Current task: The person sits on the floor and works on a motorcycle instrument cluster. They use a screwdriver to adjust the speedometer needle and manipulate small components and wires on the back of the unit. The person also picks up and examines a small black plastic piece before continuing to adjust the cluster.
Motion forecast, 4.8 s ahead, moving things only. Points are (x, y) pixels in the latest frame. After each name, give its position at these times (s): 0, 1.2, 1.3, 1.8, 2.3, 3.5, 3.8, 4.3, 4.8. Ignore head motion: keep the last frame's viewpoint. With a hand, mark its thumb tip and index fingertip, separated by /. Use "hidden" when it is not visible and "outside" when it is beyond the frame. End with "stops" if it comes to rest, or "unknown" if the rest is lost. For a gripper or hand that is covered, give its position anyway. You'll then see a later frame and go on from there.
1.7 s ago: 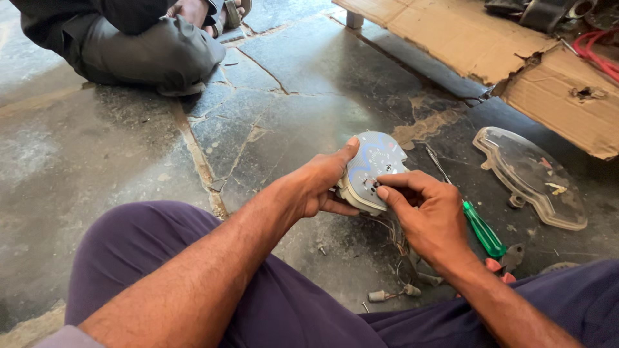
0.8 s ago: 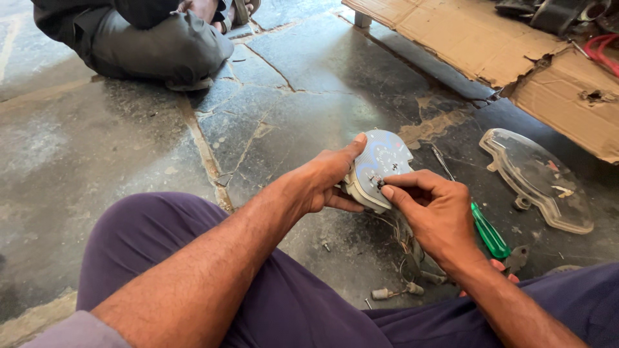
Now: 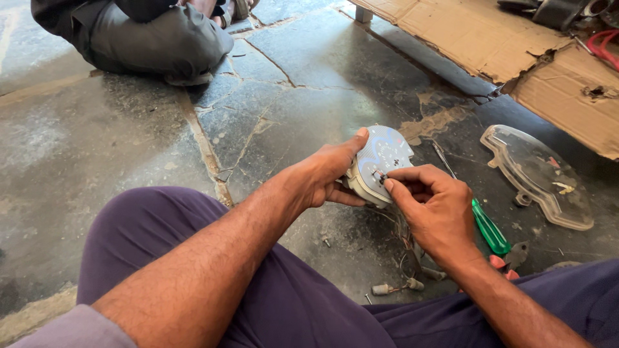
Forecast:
left hand: (364, 129)/(372, 162) (373, 130)/(376, 159) (373, 132)/(371, 155) (383, 136)/(378, 162) (381, 136)/(374, 163) (369, 128)/(368, 162) stops
right hand: (390, 184)/(391, 176) (367, 205)/(384, 173) (374, 194)/(389, 172) (385, 193)/(383, 176) (380, 191)/(391, 189) (393, 183)/(393, 169) (396, 186)/(382, 171) (398, 186)/(386, 160) (391, 186)/(390, 177)

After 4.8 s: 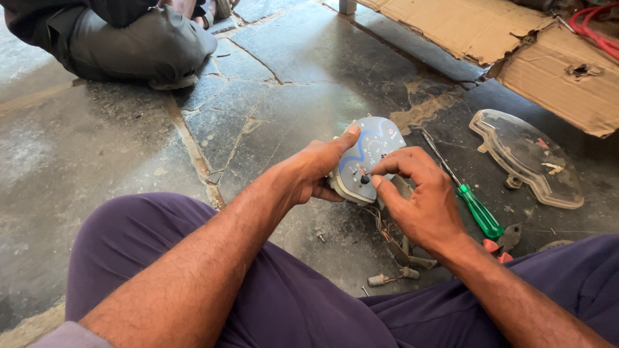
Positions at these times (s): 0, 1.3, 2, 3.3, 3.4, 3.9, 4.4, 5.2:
small gauge needle with black hub: (366, 178) (359, 191) (363, 191) (363, 196) (363, 196) (365, 193) (365, 190) (357, 188)
left hand: (355, 127)/(356, 160) (358, 172)/(358, 177) (361, 189)/(358, 168) (363, 194)/(365, 169) (361, 193)/(349, 159) (371, 177)/(366, 164) (358, 125)/(373, 158) (341, 121)/(366, 158)
right hand: (377, 182)/(375, 172) (376, 187)/(373, 181) (373, 195)/(373, 181) (369, 195)/(375, 182) (370, 197)/(377, 181) (376, 186)/(373, 180) (367, 194)/(371, 180) (379, 190)/(404, 160)

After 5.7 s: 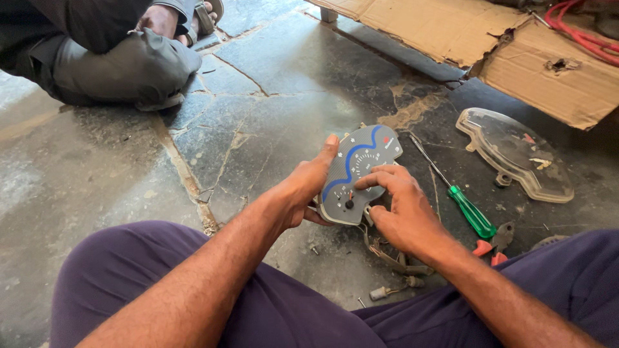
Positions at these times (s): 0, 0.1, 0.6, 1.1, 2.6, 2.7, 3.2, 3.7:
small gauge needle with black hub: (349, 202) (349, 203) (350, 203) (348, 203) (348, 205) (348, 205) (347, 211) (336, 212)
left hand: (331, 135)/(349, 172) (331, 136)/(350, 172) (330, 137)/(349, 173) (331, 136)/(349, 173) (329, 139)/(344, 172) (328, 140)/(344, 173) (319, 141)/(335, 176) (189, 132)/(185, 130)
right hand: (378, 210)/(360, 187) (379, 210)/(359, 188) (376, 211)/(358, 189) (375, 212)/(350, 189) (380, 214)/(342, 186) (378, 214)/(342, 188) (382, 208)/(351, 178) (368, 195)/(379, 192)

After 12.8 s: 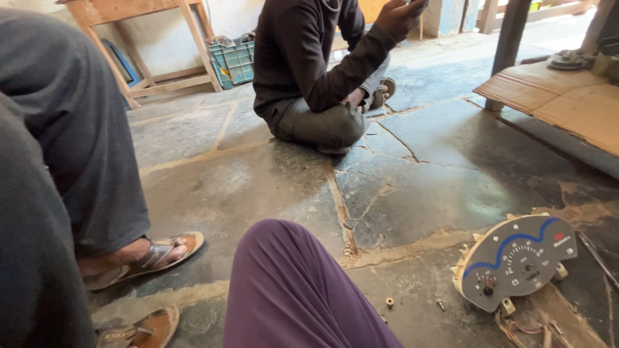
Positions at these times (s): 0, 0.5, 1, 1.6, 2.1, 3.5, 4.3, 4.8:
grey motorcycle instrument cluster: (516, 261) (516, 261) (516, 261) (516, 261) (516, 261) (540, 255) stops
small gauge needle with black hub: (487, 289) (487, 289) (487, 289) (487, 289) (487, 289) (501, 291) stops

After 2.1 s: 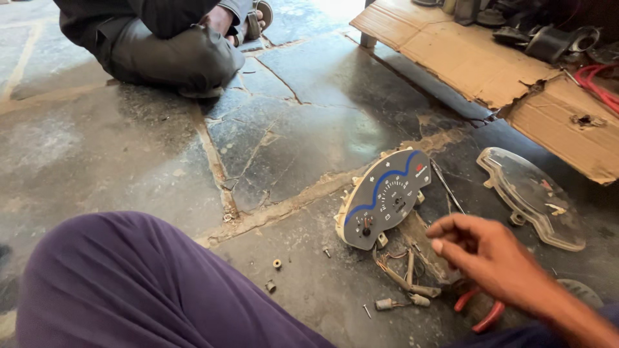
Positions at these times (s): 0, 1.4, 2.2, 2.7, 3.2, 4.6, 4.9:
grey motorcycle instrument cluster: (385, 198) (393, 180) (392, 181) (393, 180) (393, 180) (387, 176) (392, 176)
green-handled screwdriver: (454, 198) (454, 198) (454, 198) (454, 198) (454, 198) (465, 207) (466, 201)
small gauge needle with black hub: (367, 230) (375, 200) (377, 202) (379, 200) (380, 200) (374, 190) (378, 194)
left hand: outside/(424, 254) (358, 241)/(358, 155) (357, 241)/(358, 153) (358, 239)/(358, 153) (355, 239)/(357, 153) (353, 226)/(332, 145) (367, 232)/(343, 153)
right hand: (431, 243)/(429, 237) (366, 225)/(376, 222) (380, 220)/(378, 213) (375, 226)/(368, 209) (375, 227)/(364, 207) (461, 239)/(483, 215) (462, 217)/(478, 204)

